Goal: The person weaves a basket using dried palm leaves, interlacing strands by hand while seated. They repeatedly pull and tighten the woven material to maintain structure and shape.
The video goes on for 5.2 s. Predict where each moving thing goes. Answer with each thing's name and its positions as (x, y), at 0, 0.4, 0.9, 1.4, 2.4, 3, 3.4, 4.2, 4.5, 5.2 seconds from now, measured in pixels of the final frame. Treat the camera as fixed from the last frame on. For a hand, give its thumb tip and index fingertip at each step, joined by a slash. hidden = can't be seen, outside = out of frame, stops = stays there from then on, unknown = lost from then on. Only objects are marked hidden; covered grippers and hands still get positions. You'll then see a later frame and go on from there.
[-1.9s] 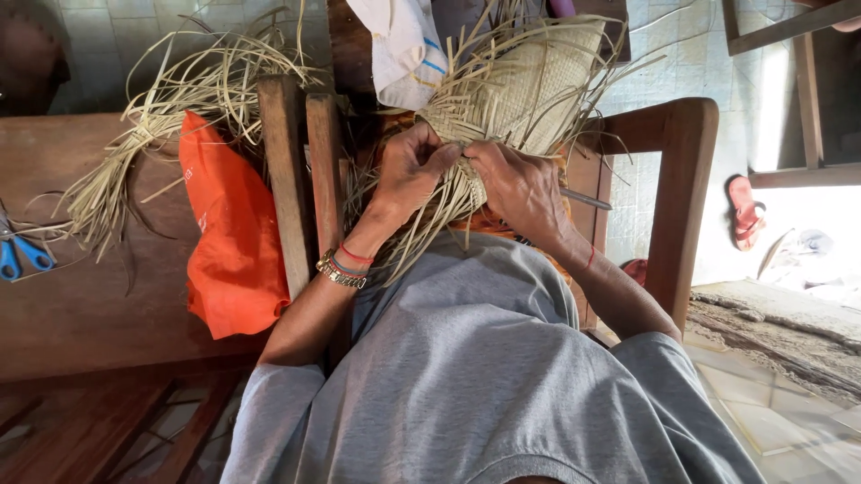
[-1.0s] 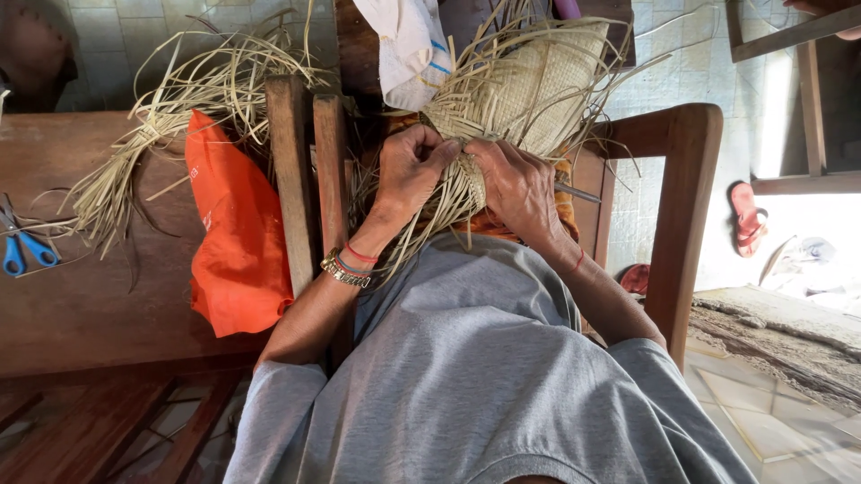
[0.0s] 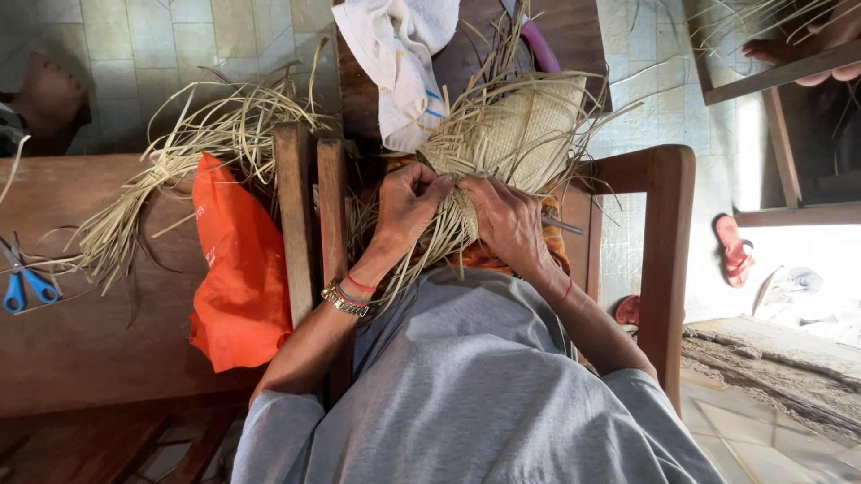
woven palm leaf basket: (506, 142) (506, 143) (506, 145) (505, 146) (507, 149) (498, 150) (484, 156) (505, 146) (509, 144) (497, 149)
thin metal weaving tool: (552, 222) (547, 222) (547, 224) (546, 224) (544, 227) (547, 227) (543, 227) (544, 232) (504, 219) (505, 221)
left hand: (445, 174)/(440, 189) (444, 173)/(439, 188) (444, 172)/(440, 186) (439, 174)/(440, 186) (442, 179)/(458, 181) (456, 267)/(470, 273) (331, 385)/(299, 395) (452, 208)/(456, 200) (458, 206)/(462, 199) (484, 226)/(484, 236)
right hand: (469, 192)/(462, 186) (468, 192)/(460, 187) (467, 193)/(460, 187) (468, 191)/(460, 186) (477, 189)/(472, 185) (479, 185)/(469, 185) (472, 187)/(466, 186) (471, 191)/(465, 191) (467, 200)/(466, 188) (485, 216)/(484, 220)

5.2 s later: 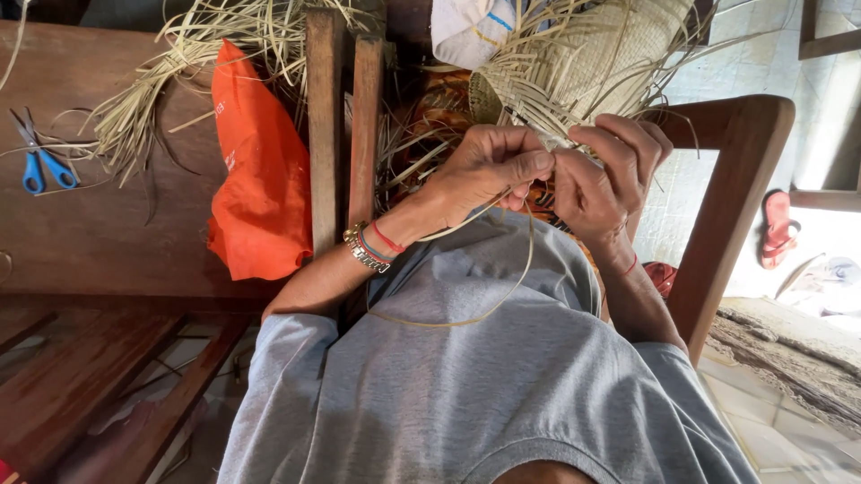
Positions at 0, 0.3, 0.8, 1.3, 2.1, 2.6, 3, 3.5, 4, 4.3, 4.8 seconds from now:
thin metal weaving tool: (581, 153) (581, 153) (581, 153) (575, 148) stops
left hand: (549, 161)/(545, 174) (553, 155)/(546, 173) (521, 156)/(526, 168) (537, 143)/(539, 134) (500, 113)/(494, 121) (507, 115)/(498, 123) stops
right hand: (555, 149)/(550, 154) (578, 126)/(563, 129) (657, 84)/(645, 85) (562, 115)/(555, 123) (549, 129)/(549, 126) (550, 128)/(546, 129) (550, 128)/(544, 132) stops

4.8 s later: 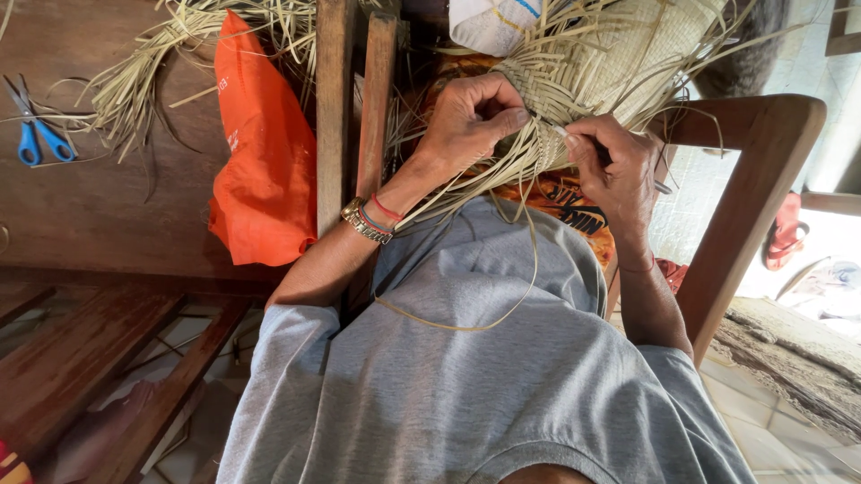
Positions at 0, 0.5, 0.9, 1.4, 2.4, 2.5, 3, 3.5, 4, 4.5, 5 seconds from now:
woven palm leaf basket: (611, 70) (611, 69) (616, 70) (613, 72) (621, 78) (624, 79) (630, 78) (630, 75) (630, 73) (626, 79) (620, 84)
thin metal weaving tool: (595, 148) (593, 153) (603, 154) (597, 152) (654, 212) (658, 211) (664, 228) (700, 261) stops
left hand: (531, 115)/(518, 121) (536, 122)/(527, 127) (532, 123)/(526, 121) (534, 123)/(527, 119) (552, 129)/(535, 138) (553, 129)/(538, 136) (561, 129)/(547, 140) (563, 110)/(546, 123) (571, 113)/(551, 127) (449, 152)/(470, 155) (463, 91)/(469, 96)
right hand: (572, 131)/(566, 134) (570, 130)/(569, 135) (574, 131)/(572, 134) (568, 134)/(568, 134) (571, 142)/(568, 140) (577, 145)/(568, 136) (610, 170)/(573, 138) (654, 177)/(637, 146) (670, 183)/(657, 143) (671, 177)/(657, 138) (671, 176)/(665, 142)

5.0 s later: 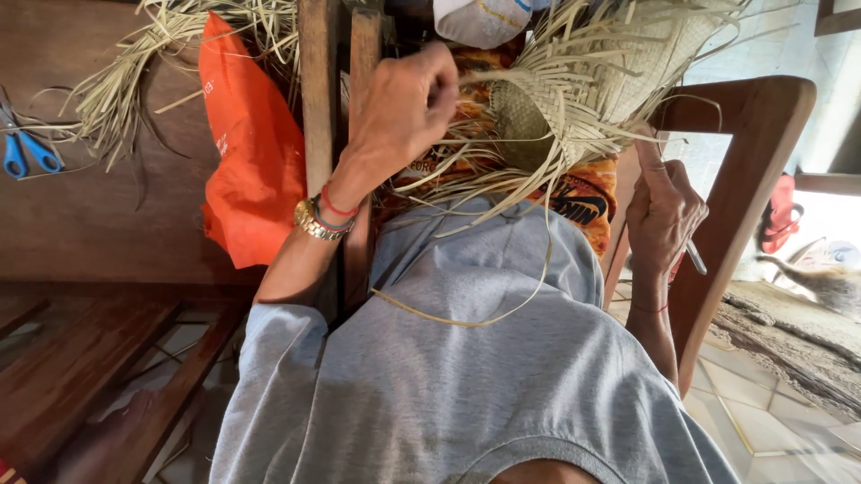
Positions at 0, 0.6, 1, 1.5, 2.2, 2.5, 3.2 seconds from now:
woven palm leaf basket: (600, 75) (606, 71) (586, 78) (593, 80) (561, 68) stops
thin metal weaving tool: (691, 250) (692, 249) (693, 226) (682, 245) (680, 249) (680, 251) hidden
left hand: (444, 88)/(450, 93) (434, 82)/(443, 81) (494, 250)/(515, 239) (534, 298)/(547, 280) (531, 109)/(505, 138) (520, 103)/(507, 127) (516, 102)/(496, 129)
right hand: (657, 165)/(649, 131) (649, 163)/(638, 134) (661, 142)/(650, 100) (653, 166)/(651, 122) (624, 165)/(612, 125) (647, 164)/(644, 134) (816, 200)/(801, 195)

